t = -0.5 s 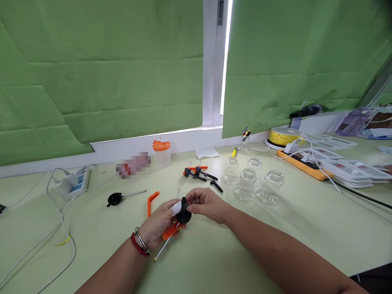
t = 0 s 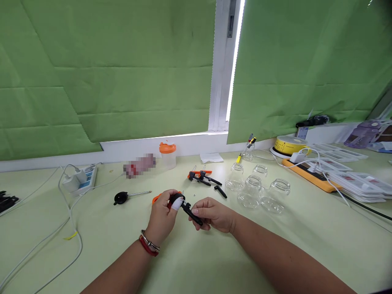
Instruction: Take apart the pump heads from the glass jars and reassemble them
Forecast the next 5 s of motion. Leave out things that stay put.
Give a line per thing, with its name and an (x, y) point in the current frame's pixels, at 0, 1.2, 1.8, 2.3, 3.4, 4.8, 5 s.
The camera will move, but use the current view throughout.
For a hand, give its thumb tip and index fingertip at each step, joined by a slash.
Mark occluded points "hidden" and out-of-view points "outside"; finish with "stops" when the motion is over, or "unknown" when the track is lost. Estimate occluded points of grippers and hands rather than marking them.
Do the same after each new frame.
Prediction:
black pump head with orange lever and handle: (177, 200) (181, 176) stops
black pump head with metal tube: (121, 198) (122, 195) (129, 194) (139, 192) (184, 210) (182, 213) (181, 213)
orange lever: (155, 199) (155, 199) (152, 201) (175, 228) (199, 202) (196, 209) (195, 209)
left hand: (181, 199)/(181, 195) (129, 193)/(125, 191) (134, 196)/(130, 191) (147, 193)/(141, 188) (194, 221)/(192, 203) (194, 227)/(193, 210) (194, 229)/(192, 209)
right hand: (192, 212)/(190, 222) (195, 186)/(194, 185) (145, 232)/(147, 214) (191, 234)/(184, 232) (202, 205)/(204, 212) (201, 209)/(205, 217) (201, 209)/(205, 217)

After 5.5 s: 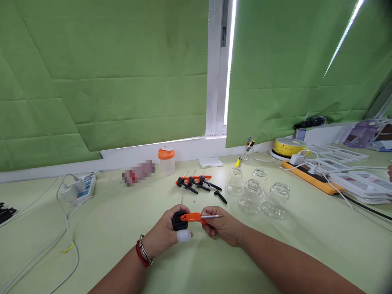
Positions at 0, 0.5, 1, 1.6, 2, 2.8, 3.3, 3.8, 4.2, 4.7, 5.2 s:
black pump head with metal tube: (179, 221) (180, 225) (180, 228) (182, 230) (184, 231) (185, 230) (180, 225) (163, 206) (165, 205) (173, 211) (185, 221)
orange lever: (194, 217) (194, 223) (195, 228) (193, 231) (191, 231) (190, 232) (189, 220) (170, 198) (171, 198) (180, 203) (193, 212)
thin metal pin: (182, 200) (182, 200) (182, 200) (182, 200) (182, 200) (182, 200) (182, 200) (183, 205) (184, 210) (185, 207) (188, 203)
left hand: (193, 234)/(190, 218) (192, 242)/(190, 225) (190, 245)/(190, 229) (192, 248)/(192, 231) (192, 249)/(193, 233) (191, 243)/(196, 228) (182, 213)/(188, 217) (162, 194)/(168, 197) (163, 193)/(170, 197) (173, 199)/(181, 199) (184, 205)/(194, 209)
right hand: (201, 216)/(206, 222) (203, 216)/(206, 224) (204, 220)/(206, 226) (202, 225)/(205, 229) (200, 226)/(203, 230) (200, 225)/(202, 231) (200, 215)/(199, 225) (186, 219)/(176, 210) (182, 230)/(181, 231) (170, 269)/(163, 274) (190, 192)/(190, 191)

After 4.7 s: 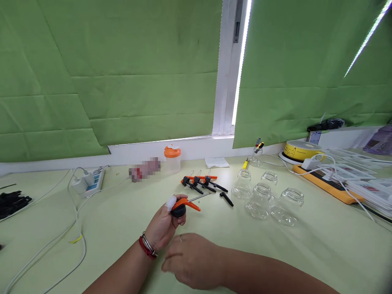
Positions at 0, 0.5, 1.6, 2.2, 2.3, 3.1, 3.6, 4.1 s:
black pump head with metal tube: (178, 210) (191, 220) (190, 219) (190, 216) (189, 215) hidden hidden (177, 213)
orange lever: (186, 202) (199, 212) (190, 213) (194, 211) (188, 210) hidden hidden (182, 198)
thin metal pin: (191, 207) (194, 203) (189, 206) (185, 224) (185, 225) hidden hidden hidden
left hand: (179, 198)/(187, 198) (190, 204)/(200, 209) (189, 204)/(192, 218) (186, 201)/(192, 215) (186, 200)/(194, 212) (201, 228)/(199, 229) (198, 221)/(198, 221) (186, 203)/(185, 207)
right hand: (174, 268)/(167, 272) (196, 192)/(197, 191) (192, 206)/(190, 206) (190, 220)/(185, 218) (191, 227)/(185, 218) (196, 226)/(186, 227) (189, 232)/(184, 219) (224, 195)/(224, 195)

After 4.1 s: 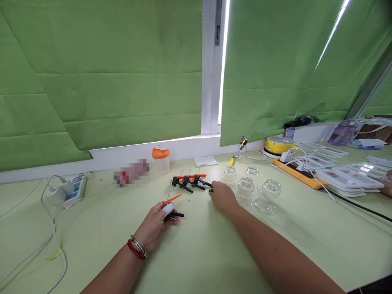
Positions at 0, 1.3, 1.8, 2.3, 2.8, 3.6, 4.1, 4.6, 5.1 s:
black pump head with metal tube: (167, 215) (166, 208) (167, 208) (166, 207) (166, 206) (171, 198) (171, 199) (173, 207) (175, 208)
orange lever: (171, 199) (172, 195) (172, 195) (172, 195) (172, 195) (170, 210) (169, 202) (167, 194) (169, 195)
black plastic handle: (211, 190) (188, 211) (188, 212) (186, 212) (185, 212) (185, 221) (183, 224) stops
left hand: (175, 204)/(175, 207) (180, 214)/(174, 204) (181, 213)/(173, 204) (180, 213)/(172, 203) (172, 212)/(166, 195) (184, 231)/(167, 187) (188, 234)/(171, 189) (190, 232)/(176, 191) (189, 234)/(179, 195)
right hand: (213, 193)/(213, 192) (190, 215)/(185, 214) (190, 216)/(184, 215) (189, 215)/(183, 215) (187, 216)/(175, 213) (180, 214)/(175, 211) (179, 217)/(172, 213) stops

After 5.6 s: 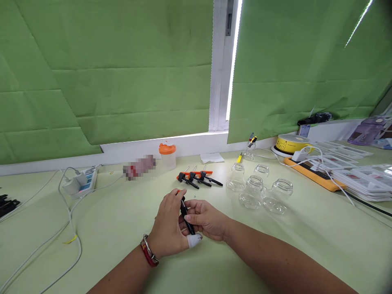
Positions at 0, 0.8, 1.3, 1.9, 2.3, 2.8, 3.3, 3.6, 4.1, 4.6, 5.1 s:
black pump head with metal tube: (183, 205) (184, 213) (183, 210) (184, 226) (185, 233) stops
orange lever: (177, 192) (178, 194) (176, 211) (171, 240) (169, 243) stops
left hand: (194, 233)/(188, 192) (197, 237)/(189, 193) (195, 232)/(188, 193) (192, 223)/(195, 210) (189, 221)/(196, 215) (189, 218)/(195, 215) (191, 218)/(195, 220) (192, 220)/(197, 219) (193, 222)/(197, 221) stops
right hand: (185, 219)/(178, 210) (183, 220)/(177, 211) (184, 218)/(178, 213) (201, 198)/(196, 194) (200, 201)/(198, 204) (198, 199)/(196, 197) (188, 226)/(187, 222) (185, 230)/(185, 225) (184, 230)/(183, 225) (185, 231)/(184, 225) (185, 233)/(186, 225)

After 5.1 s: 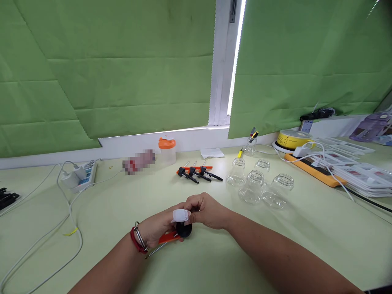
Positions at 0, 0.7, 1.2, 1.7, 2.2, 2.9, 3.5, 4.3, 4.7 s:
left hand: (192, 217)/(198, 215) (194, 216)/(196, 216) (194, 217)/(197, 217) (192, 219)/(198, 217) (193, 218)/(198, 216) (192, 213)/(195, 218) (191, 213)/(193, 218) (189, 209)/(193, 216) (188, 208)/(191, 219)

